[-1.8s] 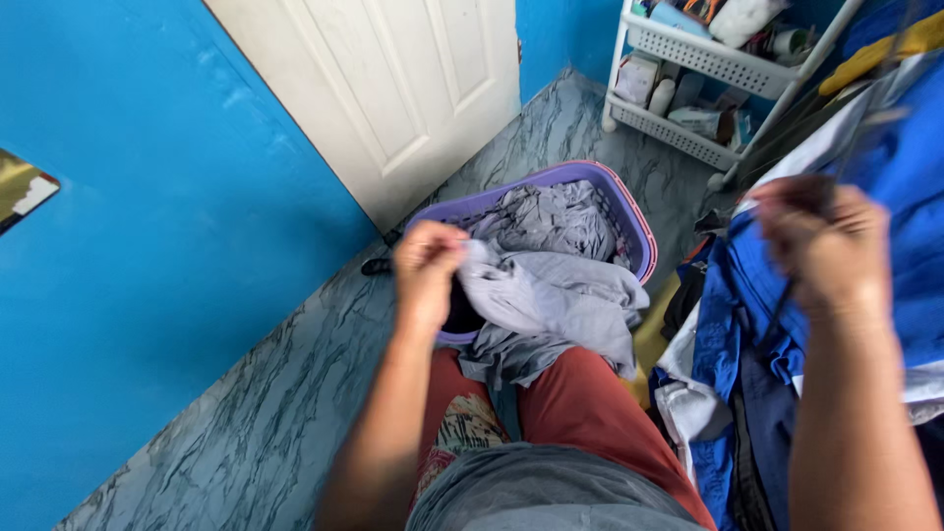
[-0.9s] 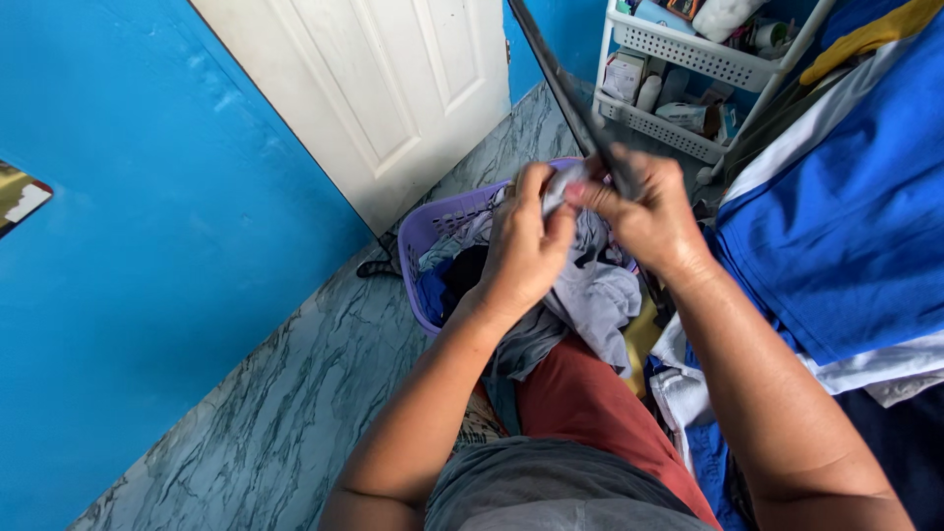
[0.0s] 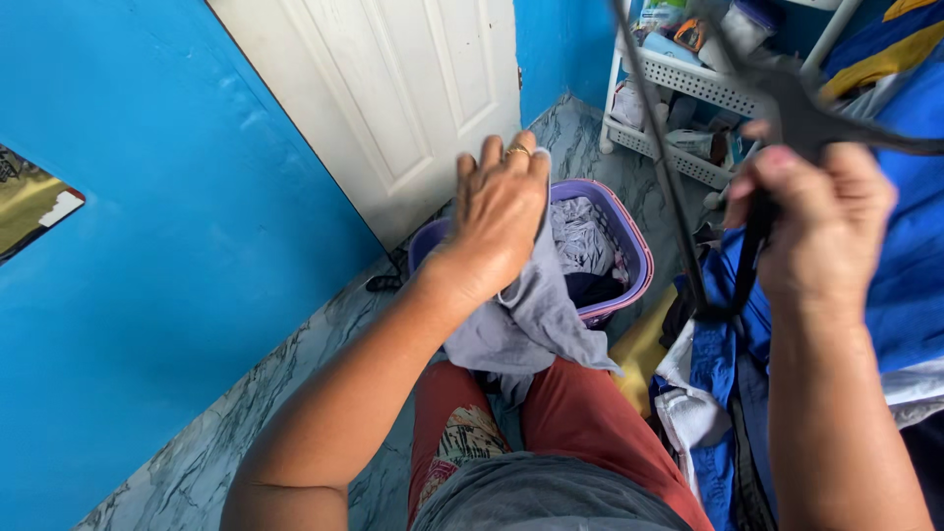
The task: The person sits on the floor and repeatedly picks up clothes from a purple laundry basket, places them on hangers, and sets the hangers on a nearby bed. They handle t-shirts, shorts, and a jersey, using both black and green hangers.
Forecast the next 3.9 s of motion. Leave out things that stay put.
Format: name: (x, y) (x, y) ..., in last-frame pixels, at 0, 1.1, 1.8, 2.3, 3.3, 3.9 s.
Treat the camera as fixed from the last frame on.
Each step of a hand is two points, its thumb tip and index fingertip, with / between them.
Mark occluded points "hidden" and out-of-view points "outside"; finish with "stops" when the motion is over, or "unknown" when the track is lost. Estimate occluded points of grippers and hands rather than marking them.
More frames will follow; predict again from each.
gray t-shirt with round logo: (534, 307) (617, 277) (713, 225) (800, 179) outside outside
black plastic hanger: (767, 111) (742, 155) (909, 56) outside outside outside
left hand: (509, 201)/(532, 163) (483, 132)/(513, 113) (561, 42)/outside (517, 271)/(513, 232) (785, 222)/(784, 165) (705, 282)/(683, 262)
right hand: (772, 160)/(764, 152) (760, 202)/(773, 234) unknown

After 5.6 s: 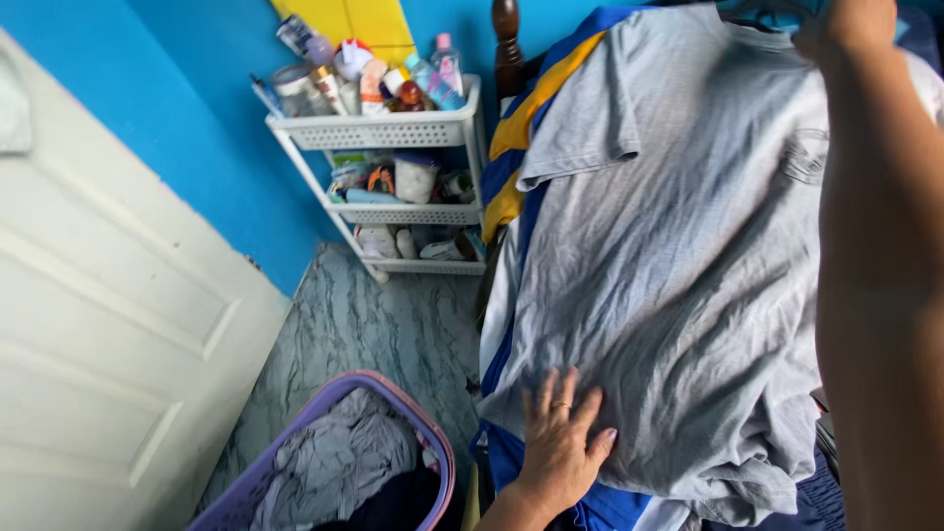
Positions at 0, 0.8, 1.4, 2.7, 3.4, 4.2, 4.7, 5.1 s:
gray t-shirt with round logo: (679, 258) (521, 403) stops
left hand: (606, 436)/(590, 390) outside outside outside outside unknown

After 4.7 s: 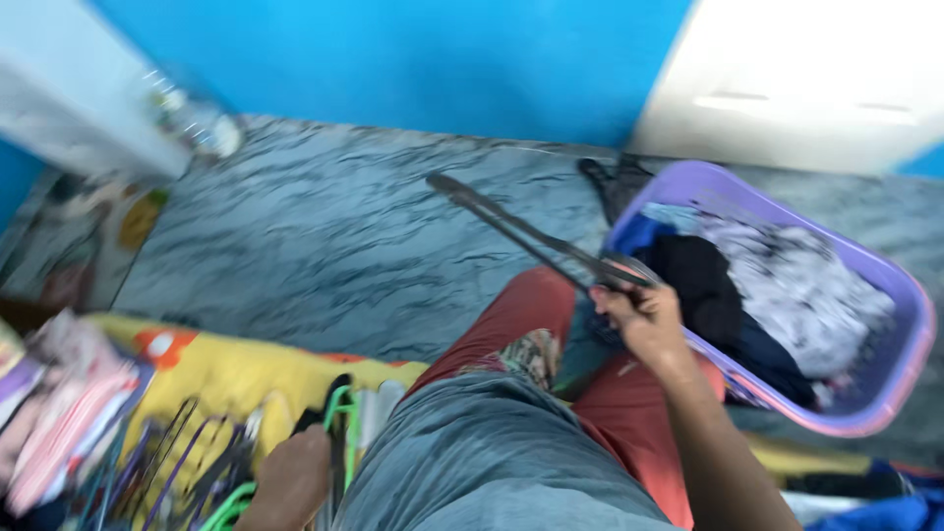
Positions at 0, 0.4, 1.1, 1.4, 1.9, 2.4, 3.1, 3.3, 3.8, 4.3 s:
gray t-shirt with round logo: (804, 292) (804, 292) (804, 292) (804, 292) (804, 292) (892, 328) outside outside outside outside
black plastic hanger: (568, 251) (805, 277) outside outside outside outside (943, 366) outside outside outside
mint green hanger: (339, 428) (425, 303) (700, 364) stops
bright green hanger: (347, 442) (420, 326) (680, 396) stops
thin black hanger: hidden (432, 344) (705, 423) stops
left hand: (317, 455)/(314, 447) (433, 293)/(462, 267) (750, 349)/(756, 345) (809, 322)/(820, 322) (895, 259)/(883, 263) (846, 315)/(875, 266) outside outside (779, 234)/(857, 174) (932, 223)/outside
right hand: (599, 294)/(601, 291) (798, 328)/(793, 326) outside outside outside outside outside outside outside outside

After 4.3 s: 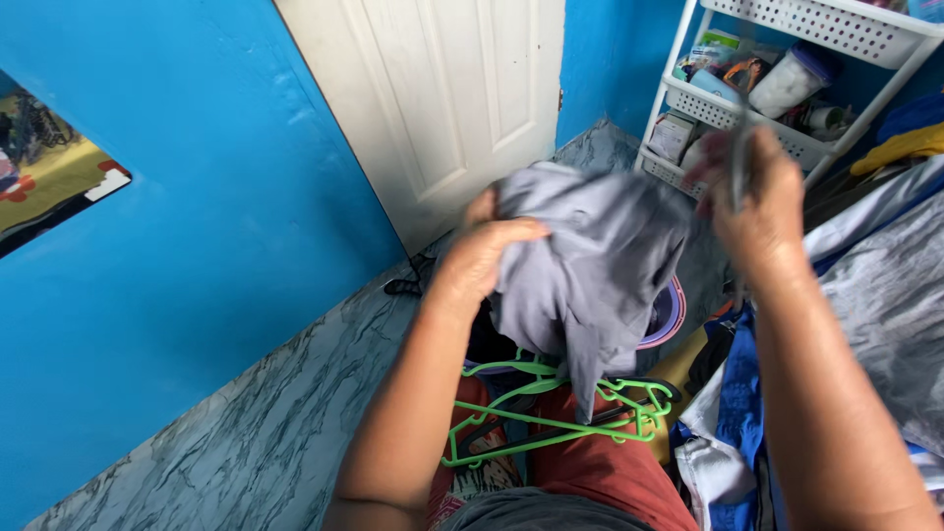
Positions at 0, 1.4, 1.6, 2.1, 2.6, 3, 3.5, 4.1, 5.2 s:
gray t-shirt with round logo: (590, 265) (571, 255) (574, 279) (592, 256) (644, 241) (660, 237) (677, 291) (762, 268) (872, 375)
black plastic hanger: (740, 148) (657, 177) (718, 157) (683, 129) (723, 72) (722, 100) (687, 160) outside outside
left hand: (539, 227)/(534, 176) (495, 190)/(518, 102) (521, 201)/(568, 129) (540, 135)/(620, 107) (472, 81)/(484, 71) (487, 72)/(553, 49) (615, 187)/(623, 167) (613, 292)/(574, 221) (731, 383)/(737, 340)
right hand: (692, 165)/(685, 154) (657, 222)/(662, 209) (729, 181)/(741, 170) (700, 152)/(697, 149) (749, 97)/(756, 107) (747, 121)/(761, 127) (686, 174)/(693, 164) outside outside

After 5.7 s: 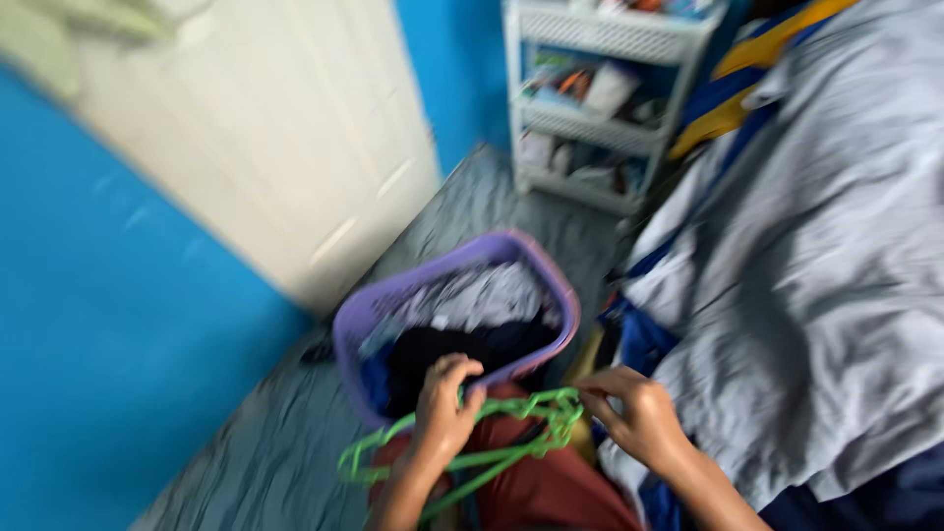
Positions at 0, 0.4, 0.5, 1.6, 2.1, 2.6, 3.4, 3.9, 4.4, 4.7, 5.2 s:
mint green hanger: (457, 428) (440, 413) (436, 412) (560, 286) (465, 224) (560, 141) (585, 238) (455, 297) (500, 174) (504, 232) (493, 237)
thin black hanger: hidden (468, 456) (468, 464) (490, 444) stops
black t-shirt: (428, 354) (428, 354) (428, 354) (440, 308) (430, 283) (409, 282) (508, 350) (451, 346) (440, 304) (460, 329) (458, 326)
left hand: (480, 390)/(477, 368) (403, 454)/(394, 437) (414, 466)/(406, 453) (405, 273)/(400, 266) (364, 204)/(371, 192) (326, 234)/(321, 227) (410, 345)/(408, 347) (422, 283)/(415, 268) (344, 278)/(334, 249) (371, 307)/(385, 294) (391, 306)/(399, 264)
right hand: (590, 396)/(583, 382) (495, 414)/(491, 402) (493, 408)/(488, 393) (575, 320)/(582, 326) (467, 260)/(477, 264) (565, 132)/(569, 144) (609, 254)/(606, 253) (455, 334)/(476, 304) (510, 240)/(512, 218) (519, 272)/(521, 256) (516, 249)/(517, 259)

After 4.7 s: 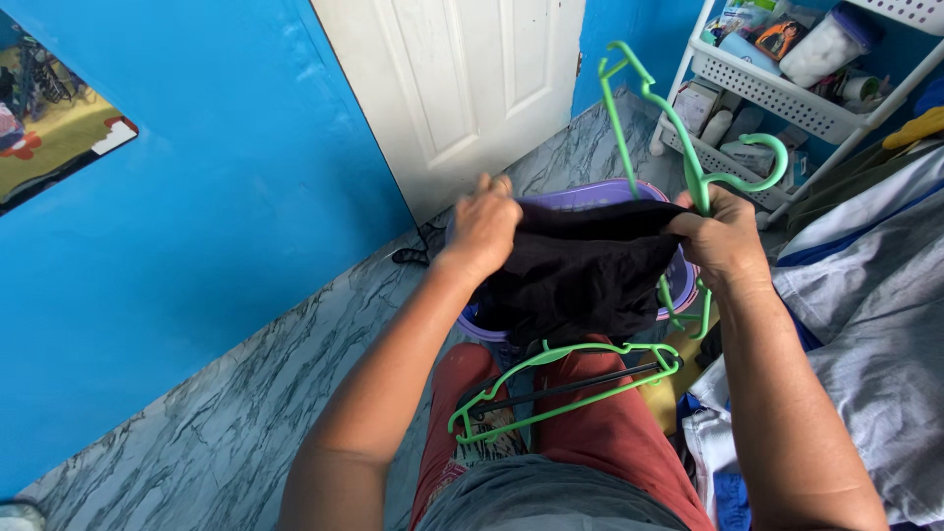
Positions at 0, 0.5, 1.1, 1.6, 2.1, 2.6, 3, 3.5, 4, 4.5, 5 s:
mint green hanger: (686, 170) (683, 168) (627, 193) (614, 227) (631, 228) (613, 113) (699, 24) (860, 52) hidden hidden hidden
thin black hanger: (563, 388) (563, 388) (563, 388) (563, 388) (563, 388) (563, 388) (563, 388) (563, 388) (563, 388) (563, 388) (546, 399)
black t-shirt: (575, 268) (581, 263) (559, 267) (563, 274) (572, 280) (601, 232) (636, 185) (762, 226) outside outside outside
left hand: (500, 221)/(515, 212) (524, 223)/(546, 182) (545, 209)/(575, 171) (487, 194)/(524, 178) (503, 167)/(535, 170) (545, 115)/(540, 118) (482, 121)/(450, 80) (617, 335)/(608, 279) outside (718, 319)/(725, 283) (507, 385)/(504, 373)
right hand: (665, 224)/(674, 207) (681, 196)/(675, 207) (630, 238)/(620, 244) (647, 267)/(655, 268) (634, 255)/(653, 258) (650, 128)/(672, 117) (796, 44)/(798, 24) outside outside outside (600, 390)/(595, 377)

